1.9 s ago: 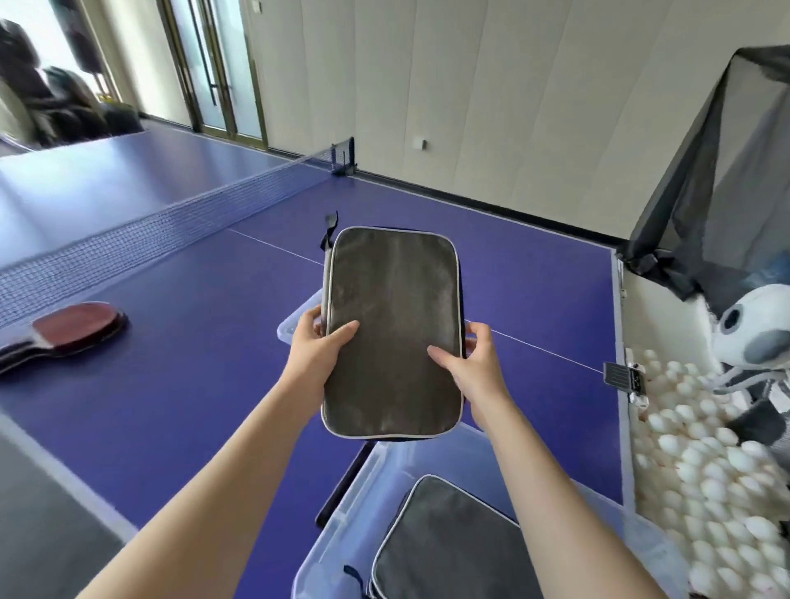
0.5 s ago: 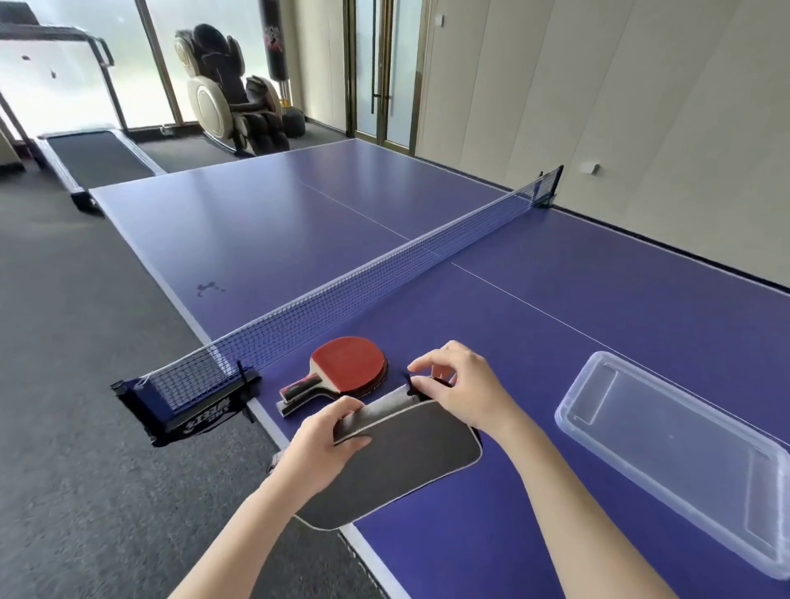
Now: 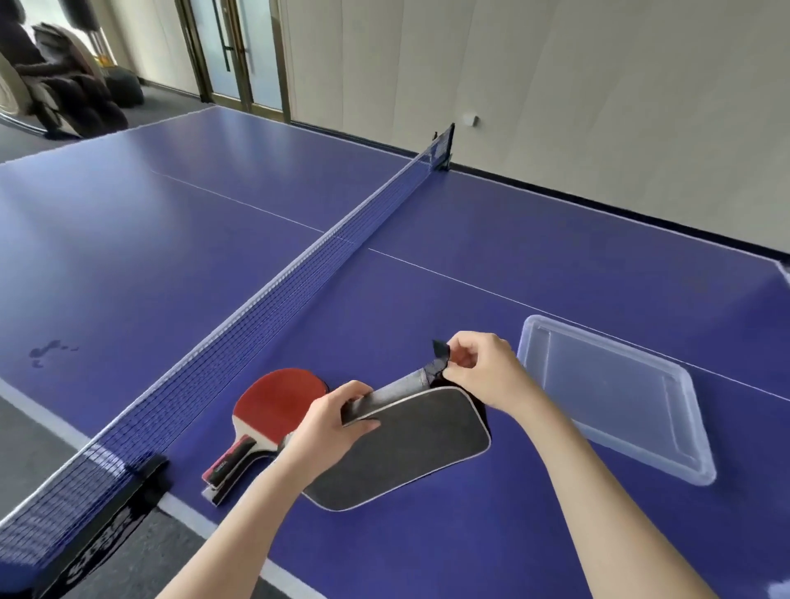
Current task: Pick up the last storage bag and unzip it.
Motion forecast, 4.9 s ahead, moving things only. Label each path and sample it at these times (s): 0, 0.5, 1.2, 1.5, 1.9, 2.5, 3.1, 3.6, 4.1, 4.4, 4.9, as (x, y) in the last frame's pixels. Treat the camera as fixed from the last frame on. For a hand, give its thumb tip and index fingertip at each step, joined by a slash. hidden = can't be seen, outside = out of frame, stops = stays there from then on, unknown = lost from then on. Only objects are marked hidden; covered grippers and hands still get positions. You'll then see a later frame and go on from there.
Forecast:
gray zippered racket bag: (395, 442) (404, 411) (418, 361) (418, 346) (431, 359) (438, 367) (440, 429) (470, 471) (472, 477) (463, 495) (459, 511)
left hand: (376, 421)/(372, 396) (388, 385)/(389, 369) (379, 328)/(377, 321) (377, 320)/(369, 316) (394, 341)/(384, 341) (403, 362)/(386, 372) (402, 400)/(395, 398) (490, 474)/(464, 435) (434, 440)/(441, 420) (362, 445)/(375, 430) (359, 465)/(362, 457)
right hand: (444, 366)/(444, 366) (487, 355)/(485, 359) (501, 400)/(497, 398) (498, 434)/(496, 431) (489, 472)/(491, 472) (423, 474)/(428, 470) (528, 455)/(518, 447) (507, 474)/(481, 472) (551, 497)/(525, 488) (600, 544)/(579, 543) (589, 575)/outside

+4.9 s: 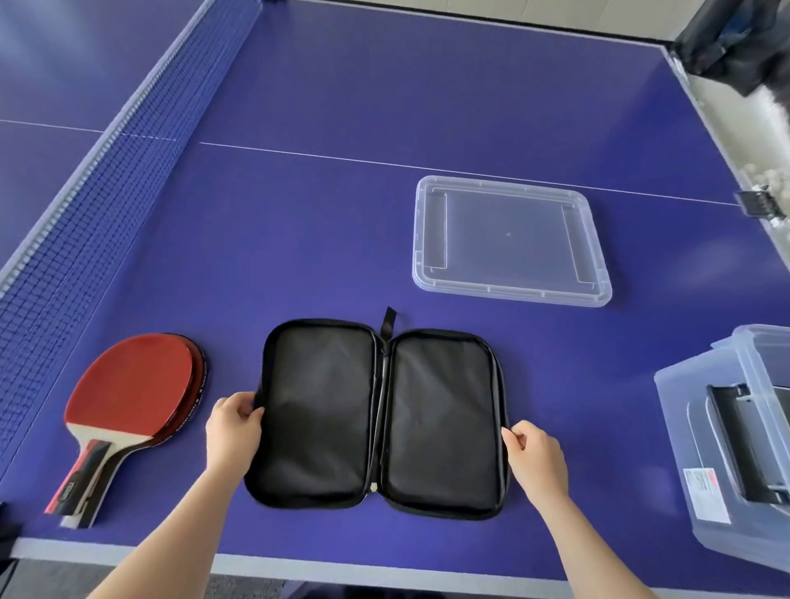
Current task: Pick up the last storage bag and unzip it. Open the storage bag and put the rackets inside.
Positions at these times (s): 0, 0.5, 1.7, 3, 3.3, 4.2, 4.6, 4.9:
stack of red table tennis rackets: (130, 408) (130, 408) (108, 400) (463, 393) (467, 391) (475, 428) stops
left hand: (259, 413)/(262, 401) (237, 410)/(222, 398) (123, 391)/(113, 385) (421, 384)/(400, 383) (418, 388)/(398, 390) (420, 518)/(418, 495) (420, 518)/(417, 516) (340, 466)/(325, 445)
right hand: (509, 428)/(515, 449) (512, 420)/(519, 417) (163, 398)/(207, 386) (475, 391)/(493, 374) (472, 393)/(490, 376) (444, 519)/(452, 500) (439, 510)/(452, 508) (461, 509)/(476, 491)

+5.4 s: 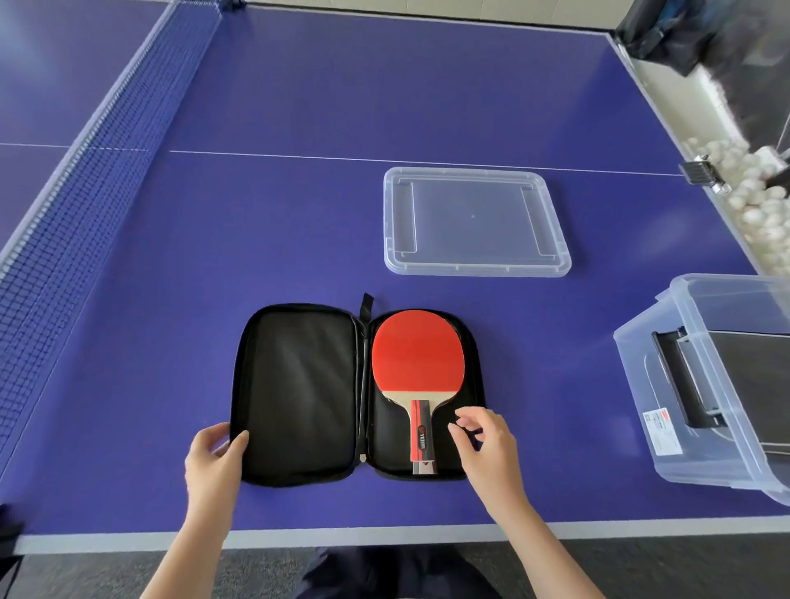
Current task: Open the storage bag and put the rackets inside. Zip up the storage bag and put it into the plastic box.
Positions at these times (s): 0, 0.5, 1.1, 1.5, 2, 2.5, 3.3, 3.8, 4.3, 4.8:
gray zippered racket bag: (359, 394) (408, 376) (425, 392) (431, 393) (435, 397) (419, 366) (367, 293) (363, 292) (370, 288) (381, 292)
left hand: (247, 433)/(238, 425) (404, 451)/(395, 404) (371, 377)/(345, 372) (398, 372)/(378, 379) (419, 373)/(398, 378) (400, 346)/(382, 357) (343, 287)/(325, 303) (334, 280)/(305, 290) (340, 272)/(313, 273) (345, 274)/(321, 265)
right hand: (448, 425)/(449, 415) (388, 367)/(388, 360) (483, 391)/(482, 387) (489, 391)/(485, 388) (496, 398)/(487, 395) (502, 389)/(500, 391) (386, 394)/(397, 395) (398, 397)/(400, 405) (474, 346)/(481, 356) (486, 322)/(493, 327)

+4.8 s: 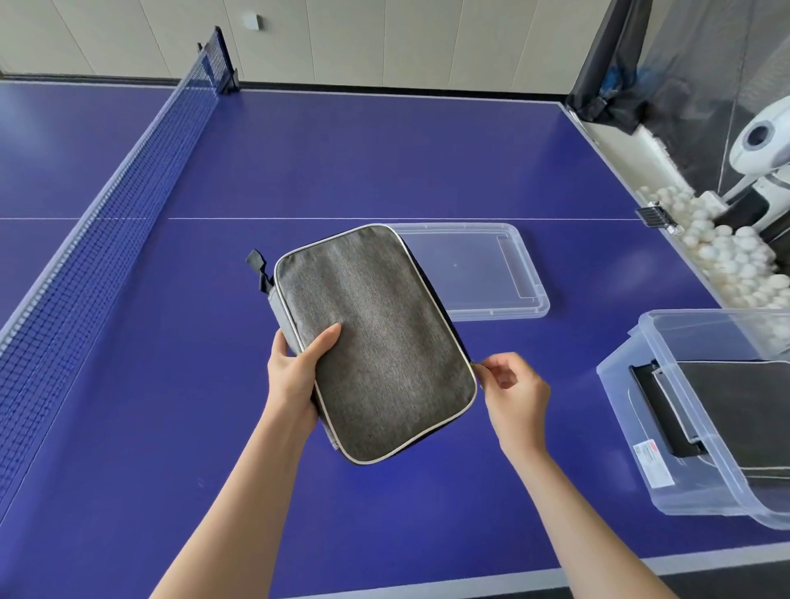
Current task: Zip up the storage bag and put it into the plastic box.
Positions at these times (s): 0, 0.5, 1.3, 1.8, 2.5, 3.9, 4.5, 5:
gray zippered racket bag: (374, 342) (394, 370) (380, 406) (364, 415) (370, 400) (495, 439) outside outside
left hand: (341, 329)/(317, 321) (360, 354)/(343, 325) (368, 392)/(367, 338) (372, 392)/(377, 340) (354, 376)/(345, 339) (456, 401)/(458, 373) (788, 483)/(764, 434) outside
right hand: (474, 365)/(481, 370) (474, 343)/(479, 349) (463, 298)/(468, 302) (424, 295)/(431, 294) (446, 315)/(462, 291) (547, 429)/(564, 411) outside outside

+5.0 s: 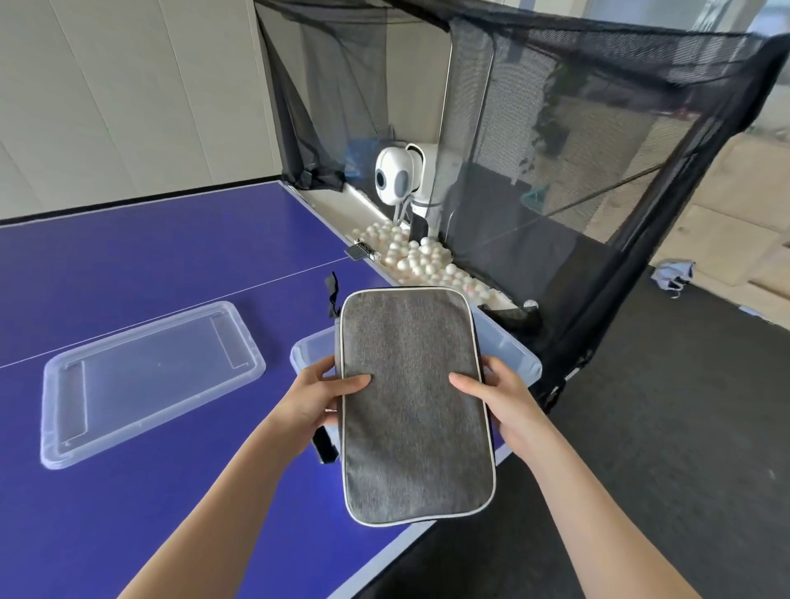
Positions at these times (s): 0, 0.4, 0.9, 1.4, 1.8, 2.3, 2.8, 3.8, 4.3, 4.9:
gray zippered racket bag: (413, 404) (412, 348) (407, 331) (398, 318) (415, 320) (414, 363) (413, 382) (411, 386) (415, 370) (415, 370)
left hand: (369, 377)/(368, 356) (375, 321)/(368, 311) (385, 319)/(360, 313) (406, 318)/(378, 325) (347, 343)/(336, 348) (380, 389)/(353, 388) (381, 409)/(357, 408) (380, 412)/(343, 411) (378, 388)/(346, 368) (225, 478)/(165, 466)
right hand: (448, 372)/(455, 356) (435, 312)/(441, 305) (434, 287)/(427, 283) (461, 312)/(450, 305) (473, 299)/(461, 288) (455, 325)/(451, 313) (448, 350)/(450, 339) (447, 355)/(453, 328) (433, 348)/(430, 320) (315, 396)/(299, 360)

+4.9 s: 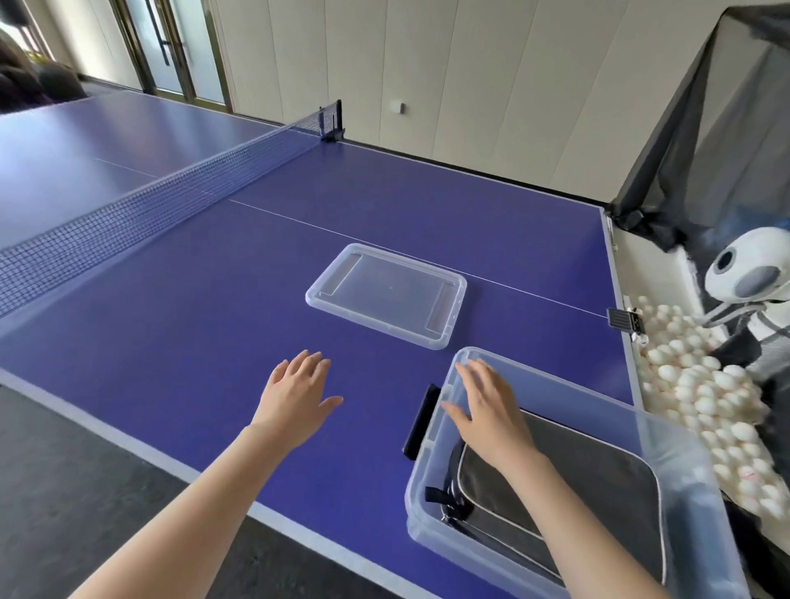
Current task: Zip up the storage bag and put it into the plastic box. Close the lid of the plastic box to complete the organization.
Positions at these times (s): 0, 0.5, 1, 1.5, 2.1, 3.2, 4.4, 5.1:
clear plastic box lid: (389, 294) (389, 294) (389, 294) (389, 294) (390, 295) (393, 262) (574, 463) (569, 488)
left hand: (344, 387)/(328, 346) (267, 331)/(260, 299) (304, 291)/(295, 268) (332, 279)/(319, 262) (343, 286)/(324, 273) (336, 255)/(316, 239) (481, 443)/(434, 395) (479, 468)/(434, 415)
right hand: (444, 398)/(459, 360) (393, 356)/(420, 335) (421, 311)/(449, 302) (441, 308)/(467, 306) (439, 321)/(463, 322) (460, 290)/(485, 286) (714, 534)/(758, 525) (703, 571)/(748, 562)

